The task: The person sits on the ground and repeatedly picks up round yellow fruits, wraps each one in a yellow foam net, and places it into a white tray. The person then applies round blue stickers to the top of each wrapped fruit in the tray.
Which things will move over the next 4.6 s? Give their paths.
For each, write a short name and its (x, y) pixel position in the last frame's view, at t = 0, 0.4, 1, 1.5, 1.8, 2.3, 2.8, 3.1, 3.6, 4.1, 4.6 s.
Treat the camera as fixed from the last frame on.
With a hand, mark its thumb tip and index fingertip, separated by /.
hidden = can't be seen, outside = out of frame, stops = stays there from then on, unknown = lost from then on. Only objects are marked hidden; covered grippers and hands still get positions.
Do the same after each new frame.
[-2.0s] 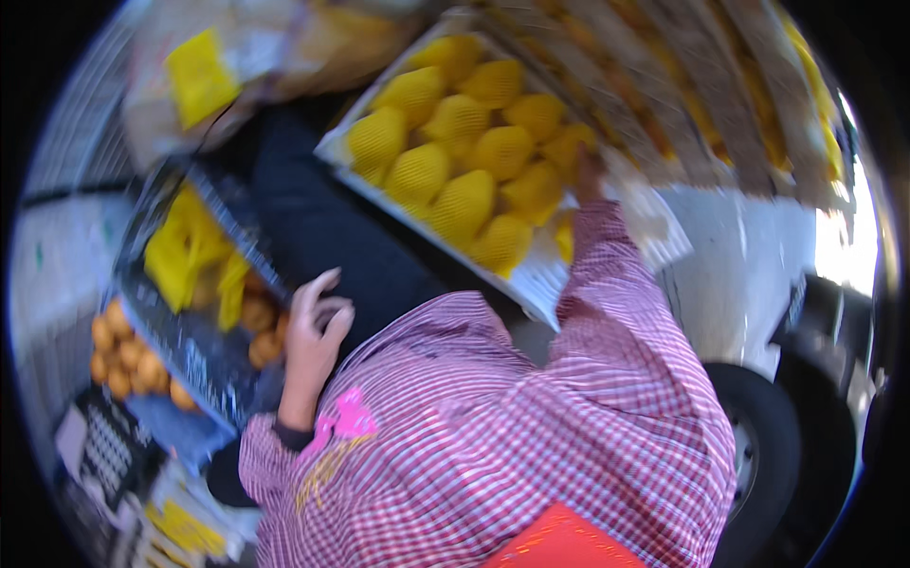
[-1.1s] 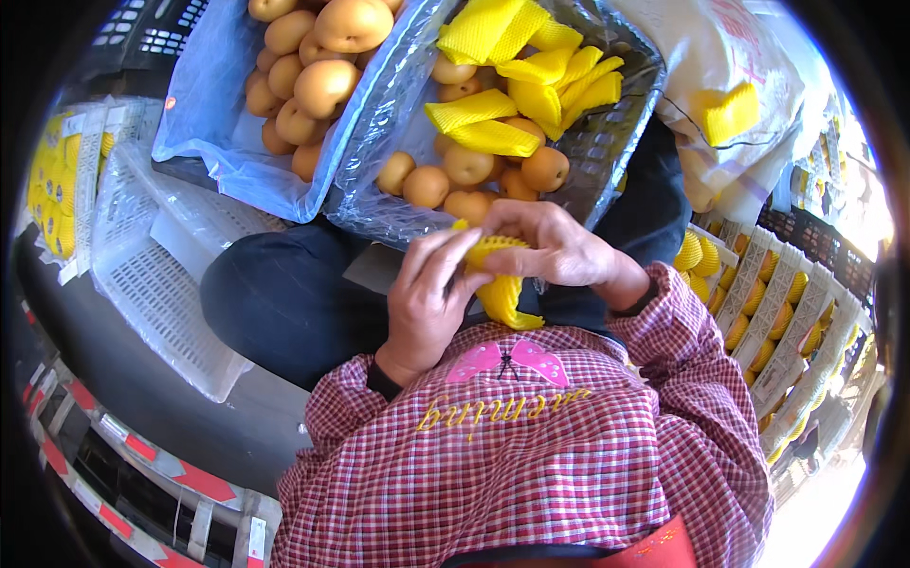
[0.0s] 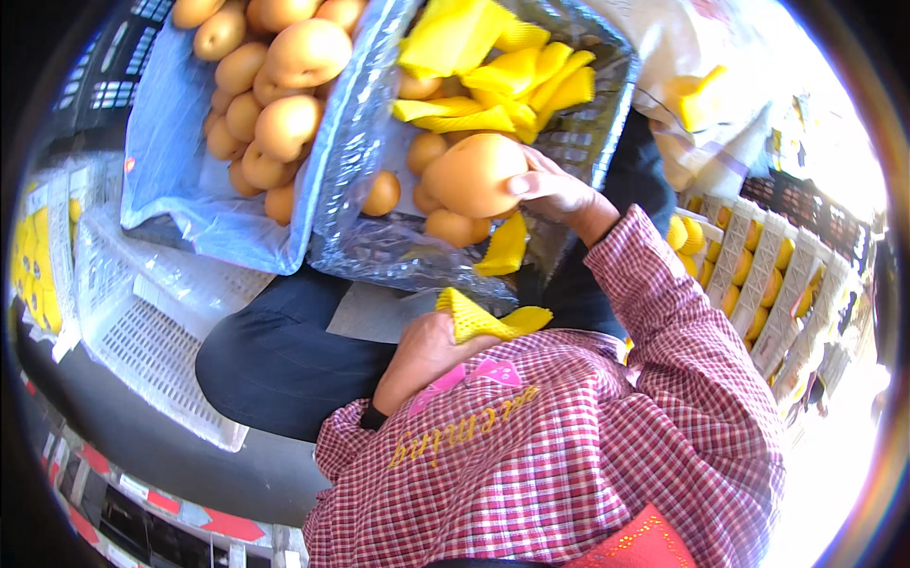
yellow foam net: (483, 318) (593, 281) (673, 306) (693, 317) (681, 326) (664, 307) (706, 343) (668, 362) (653, 356) (662, 366) (662, 366)
round yellow fruit: (476, 175) (596, 307) (660, 358) (657, 372) (663, 380) (632, 343) (705, 344) (668, 362) (653, 356) (662, 366) (662, 366)
left hand: (489, 336)/(468, 313) (564, 323)/(533, 252) (565, 334)/(550, 276) (574, 350)/(547, 262) (545, 356)/(570, 280) (562, 326)/(538, 254) (630, 332)/(659, 276) (601, 334)/(620, 302) (617, 312)/(618, 286) (629, 314)/(627, 290) (623, 323)/(629, 300)
right hand: (507, 187)/(466, 148) (608, 231)/(527, 243) (634, 308)/(565, 287) (644, 295)/(594, 255) (603, 247)/(558, 265) (599, 268)/(603, 250) (691, 326)/(664, 274) (665, 353)/(658, 351) (646, 346)/(640, 353) (630, 363)/(618, 368) (624, 345)/(621, 348)

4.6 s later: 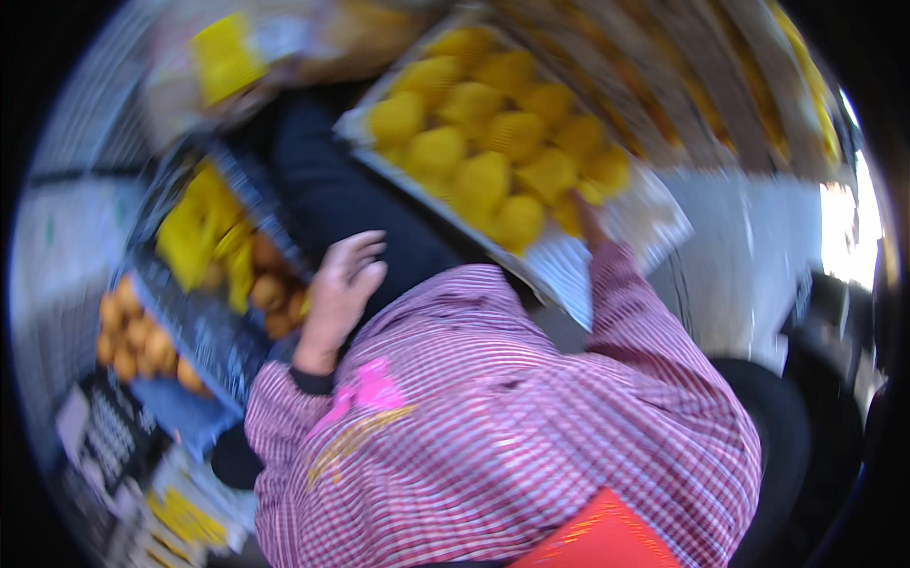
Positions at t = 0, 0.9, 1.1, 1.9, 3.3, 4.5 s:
yellow foam net: hidden (272, 352) (283, 360) (256, 389) (303, 311) (545, 247)
round yellow fruit: hidden (248, 314) (248, 314) hidden (304, 347) (545, 247)
left hand: (375, 267)/(371, 235) (281, 357)/(264, 353) (285, 360)/(272, 351) (253, 405)/(256, 383) (279, 399)/(266, 337) (398, 293)/(388, 252)
right hand: (571, 187)/(582, 187) (289, 347)/(273, 337) (283, 373)/(285, 356) (280, 304)/(267, 299) (283, 303)/(274, 303) (558, 238)/(550, 236)

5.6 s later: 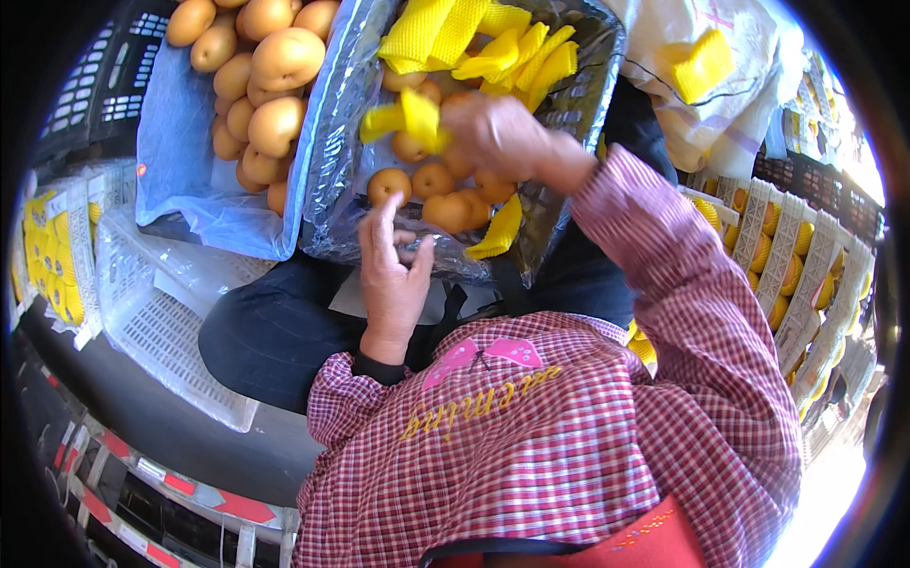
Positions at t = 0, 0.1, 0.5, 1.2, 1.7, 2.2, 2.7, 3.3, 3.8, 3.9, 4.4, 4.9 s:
yellow foam net: (422, 119) (442, 226) (459, 258) (477, 295) (390, 202) (503, 168) (577, 225) (578, 305) (570, 287) (577, 286) (602, 266) (590, 246)
round yellow fruit: hidden (452, 109) (452, 109) (462, 116) (464, 98) (450, 230) (515, 280) (525, 310) (525, 279) (533, 281) (522, 281) (526, 269)
left hand: (434, 242)/(417, 206) (441, 245)/(417, 196) (429, 255)/(418, 226) (461, 317)/(461, 294) (409, 247)/(415, 228) (435, 292)/(466, 218) (514, 353)/(498, 244) (499, 324)/(499, 249) (484, 279)/(502, 243) (500, 294)/(508, 246) (497, 306)/(541, 254) (536, 311)/(517, 230)
right hand: (457, 147)/(460, 134) (462, 231)/(463, 209) (448, 234)/(441, 240) (455, 113)/(460, 96) (454, 104)/(478, 76) (568, 149)/(531, 136) (626, 241)/(588, 224) (572, 366)/(530, 281) (562, 362)/(570, 245) (553, 361)/(588, 257) (596, 249)/(567, 258) (593, 246)/(587, 226)

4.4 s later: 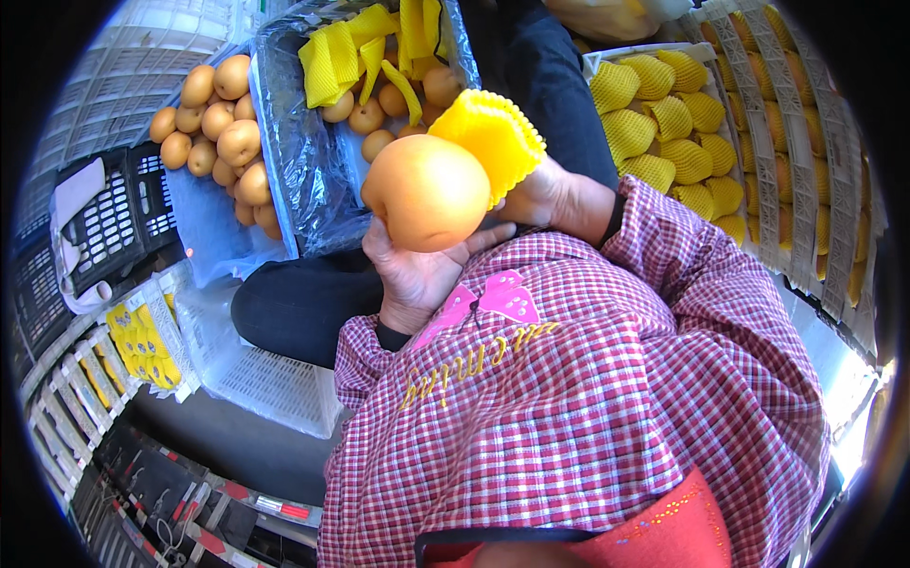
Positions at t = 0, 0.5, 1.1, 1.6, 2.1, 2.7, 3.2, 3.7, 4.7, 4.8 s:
yellow foam net: (492, 139) (480, 133) (615, 138) (736, 277) (733, 263) (747, 252) hidden hidden hidden hidden
round yellow fruit: (427, 193) (447, 185) (622, 139) (742, 278) (739, 264) (751, 252) hidden hidden hidden hidden
yellow foam net: hidden hidden hidden hidden hidden hidden hidden (442, 170) (468, 166) (459, 163)
left hand: (361, 212)/(440, 163) (438, 210)/(417, 158) (614, 185)/(617, 124) (632, 239)/(648, 207) (656, 217)/(658, 194) (661, 211)/(663, 193) (585, 187)/(581, 165) (439, 191)/(405, 173) (455, 201)/(460, 181) (448, 198)/(452, 180)
right hand: (479, 129)/(450, 152) (480, 129)/(472, 118) (699, 156)/(630, 114) (755, 289)/(740, 272) (751, 279)/(737, 276) (751, 252)/(756, 281) (727, 109)/(728, 87) (453, 144)/(433, 141) (396, 116)/(377, 92) (381, 98)/(361, 71)

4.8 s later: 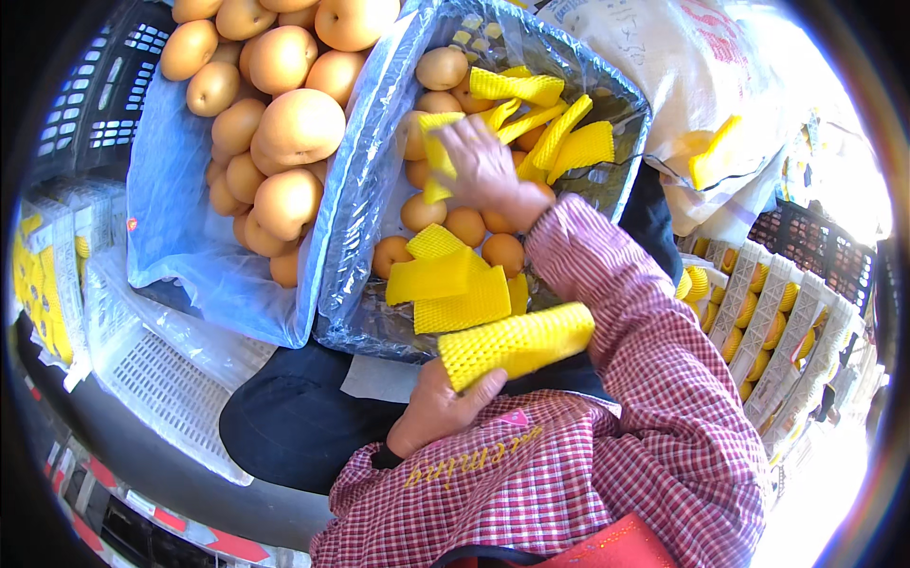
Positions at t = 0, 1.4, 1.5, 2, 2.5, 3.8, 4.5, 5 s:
yellow foam net: (515, 345) (452, 304) (409, 283) (552, 272) (585, 363) (582, 388) hidden hidden
round yellow fruit: hidden (445, 177) (471, 193) (504, 330) (540, 364) (582, 388) hidden hidden
yellow foam net: hidden hidden hidden hidden hidden hidden (429, 168) (439, 289)
left hand: (499, 377)/(498, 350) (442, 334)/(442, 315) (428, 327)/(424, 303) (517, 418)/(521, 327) (537, 426)/(550, 346) (587, 375)/(610, 334) (410, 313)/(405, 293) (427, 301)/(399, 275)
right hand: (435, 175)/(435, 133) (436, 183)/(462, 152) (468, 203)/(483, 161) (633, 270)/(615, 236) (616, 364)/(583, 358) (594, 389)/(598, 402) (429, 199)/(411, 178) (449, 310)/(445, 281)

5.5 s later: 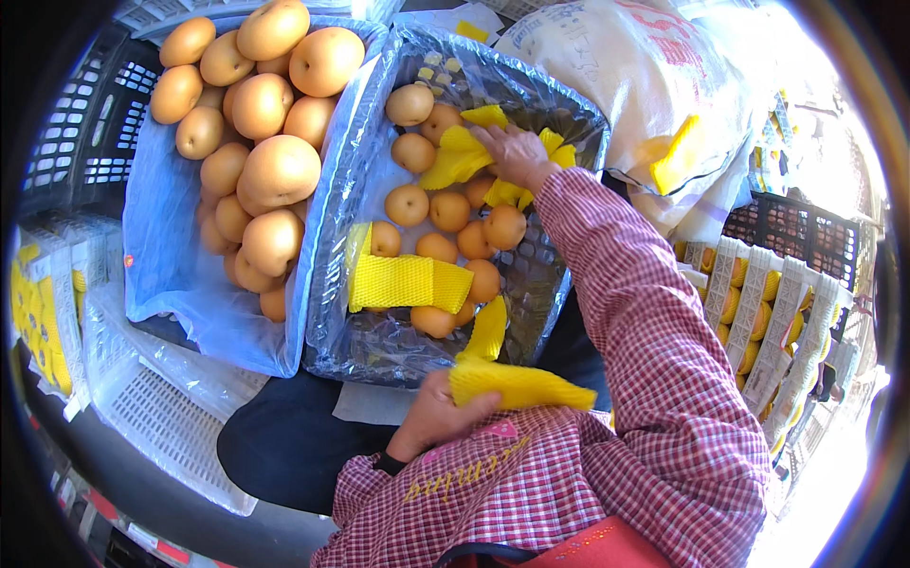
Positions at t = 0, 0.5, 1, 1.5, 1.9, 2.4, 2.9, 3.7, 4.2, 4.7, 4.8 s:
yellow foam net: (518, 385) (486, 343) (381, 291) (521, 300) (609, 391) (610, 402) (621, 425) (552, 423) hidden hidden hidden
round yellow fruit: hidden (452, 159) (463, 161) (485, 361) (554, 423) (597, 414) (621, 425) (552, 423) hidden hidden hidden
yellow foam net: hidden hidden hidden hidden hidden hidden hidden hidden hidden (335, 248) (354, 289)
left hand: (496, 397)/(496, 377) (471, 365)/(472, 346) (402, 326)/(399, 306) (474, 404)/(484, 326) (540, 457)/(545, 378) (595, 428)/(580, 364) (581, 435)/(613, 406) (585, 388)/(592, 368) (510, 346)/(520, 325) (334, 320)/(313, 296) (360, 318)/(330, 282)
right hand: (484, 174)/(465, 126) (437, 146)/(451, 139) (467, 158)/(457, 156) (585, 299)/(551, 274) (636, 362)/(608, 353) (585, 446)/(621, 425) (631, 437)/(624, 415) (555, 418)/(559, 421) (620, 344)/(636, 325) (367, 270)/(365, 249) (401, 309)/(397, 289)

